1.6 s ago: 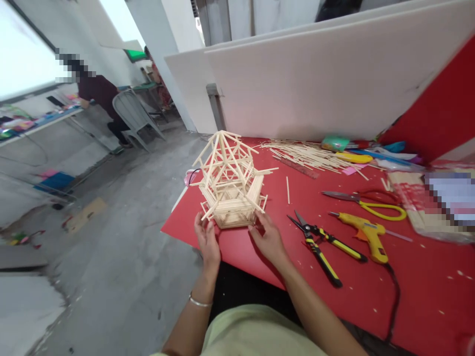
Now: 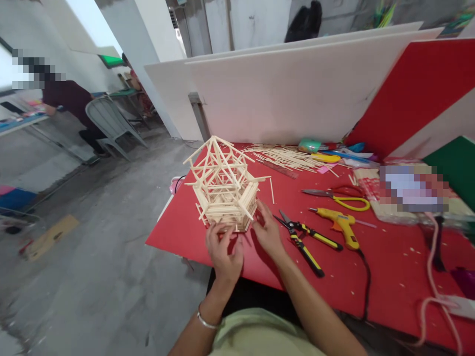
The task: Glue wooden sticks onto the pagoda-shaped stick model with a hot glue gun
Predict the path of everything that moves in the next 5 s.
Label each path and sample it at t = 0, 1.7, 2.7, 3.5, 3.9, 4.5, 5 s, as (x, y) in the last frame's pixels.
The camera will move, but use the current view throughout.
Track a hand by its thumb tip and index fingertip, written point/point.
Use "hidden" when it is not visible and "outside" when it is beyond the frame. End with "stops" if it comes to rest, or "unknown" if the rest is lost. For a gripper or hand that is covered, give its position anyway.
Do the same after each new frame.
thin wooden stick: (272, 191) (270, 192) (259, 241) (240, 220) stops
left hand: (237, 238)/(235, 228) (246, 250)/(246, 239) (237, 220)/(249, 222) (236, 205)/(236, 217) (235, 205)/(233, 224) stops
right hand: (253, 220)/(254, 200) (274, 191)/(277, 190) (257, 239)/(250, 231) (241, 221)/(235, 215) stops

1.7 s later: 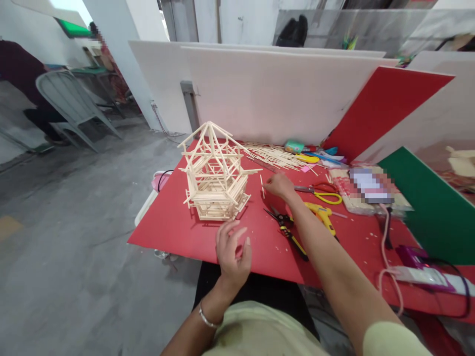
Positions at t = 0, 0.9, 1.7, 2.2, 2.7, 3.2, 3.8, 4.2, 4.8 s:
thin wooden stick: (263, 187) (266, 228) (243, 210) (243, 210) (243, 210) (243, 210) (272, 236) (286, 244) (266, 216)
left hand: (245, 240)/(246, 229) (241, 210)/(250, 213) (235, 198)/(235, 209) (235, 197)/(232, 216) (234, 198)/(232, 217) (235, 197)/(232, 216) (261, 244)/(260, 243) (272, 248)/(284, 249) (266, 225)/(266, 229)
right hand: (266, 186)/(268, 185) (260, 228)/(255, 220) (242, 212)/(237, 206) (242, 211)/(238, 204) (243, 210)/(238, 205) (244, 211)/(240, 206) (270, 237)/(263, 237) (283, 246)/(281, 254) (292, 241)/(298, 229)

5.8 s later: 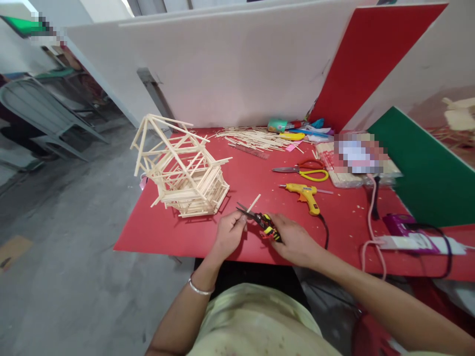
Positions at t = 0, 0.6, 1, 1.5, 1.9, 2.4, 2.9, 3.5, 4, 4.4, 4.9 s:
black and yellow snips: (267, 225) (271, 229) (277, 228) (277, 236) (271, 233) (265, 229) (266, 230) (275, 247) (275, 221) stops
thin wooden stick: (249, 210) (253, 211) (248, 209) (248, 212) (246, 212) (247, 214) (247, 213) (237, 218) (237, 210) (241, 210) (249, 184)
left hand: (246, 216)/(247, 228) (252, 219)/(255, 227) (247, 216)/(250, 222) (245, 220)/(250, 223) (246, 217)/(247, 228) (245, 219)/(247, 230) (244, 219)/(245, 230) (243, 216)/(246, 222) (245, 204)/(247, 206) (240, 218)/(246, 209) (255, 181)/(249, 176)
right hand: (273, 238)/(264, 216) (277, 241)/(263, 220) (288, 245)/(270, 223) (286, 255)/(270, 245) (280, 249)/(265, 225) (270, 242)/(264, 215) (274, 244)/(265, 219) (284, 268)/(268, 258) (273, 230)/(280, 215) (299, 198)/(301, 192) (266, 163)/(265, 163)

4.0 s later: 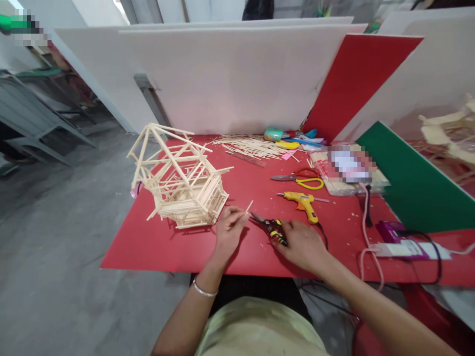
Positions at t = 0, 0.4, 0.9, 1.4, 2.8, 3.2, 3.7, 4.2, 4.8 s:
yellow hot glue gun: (304, 202) (304, 202) (304, 202) (304, 202) (304, 202) (304, 202) (302, 202) (293, 193) (238, 193)
thin wooden stick: (238, 222) (243, 221) (249, 193) (247, 194) (203, 230) (220, 240) (198, 245) (181, 240) (180, 241)
tiny wooden stick piece: hidden hidden hidden (252, 152) (202, 210) (220, 224) (216, 227) hidden hidden
left hand: (247, 216)/(248, 217) (242, 230)/(248, 220) (255, 191)/(248, 186) (250, 190)/(250, 193) (200, 205)/(207, 218) (221, 219)/(223, 226) (221, 231)/(222, 227) (199, 224)/(206, 225) (196, 223)/(204, 226)
right hand: (274, 240)/(280, 225) (298, 208)/(299, 201) (264, 172)/(263, 172) (252, 152)/(252, 153) (205, 214)/(202, 210) (224, 234)/(217, 227) (301, 212)/(308, 207) (289, 213)/(295, 213) (236, 206)/(248, 209)

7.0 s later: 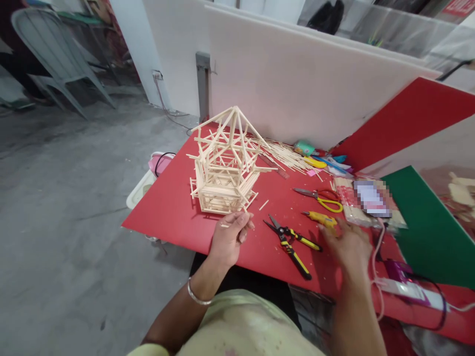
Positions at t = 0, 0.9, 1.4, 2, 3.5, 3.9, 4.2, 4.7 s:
thin wooden stick: (225, 226) (229, 233) (214, 243) (213, 244) (232, 218) (231, 218) (233, 218) (236, 218)
tiny wooden stick piece: hidden (248, 215) (233, 226) (237, 226) (242, 197) stops
left hand: (249, 214)/(251, 217) (245, 216)/(251, 230) (229, 232)/(233, 236) (228, 232)/(232, 237) (236, 203)/(241, 205) (236, 203)/(240, 206) (238, 202)/(240, 208) (244, 206)/(242, 210)
right hand: (320, 222)/(327, 222) (255, 223)/(249, 216) (236, 228)/(234, 225) (238, 223)/(239, 225) (243, 197)/(245, 200) (248, 196)/(247, 196) (252, 200)/(245, 191) (254, 202)/(246, 194)

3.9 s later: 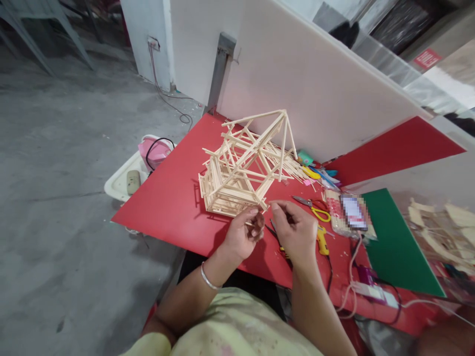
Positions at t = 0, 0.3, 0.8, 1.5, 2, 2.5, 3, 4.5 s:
left hand: (257, 210)/(259, 213) (260, 210)/(259, 215) (266, 214)/(262, 217) (270, 214)/(264, 216) (269, 214)/(261, 218) (267, 211)/(265, 215) (263, 201)/(263, 214) (260, 203)/(259, 208)
right hand: (275, 205)/(270, 205) (278, 210)/(270, 200) (278, 212)/(271, 203) (280, 211)/(267, 199) (278, 211)/(266, 199) (281, 212)/(275, 199) (278, 214)/(273, 204) (270, 217)/(268, 201)

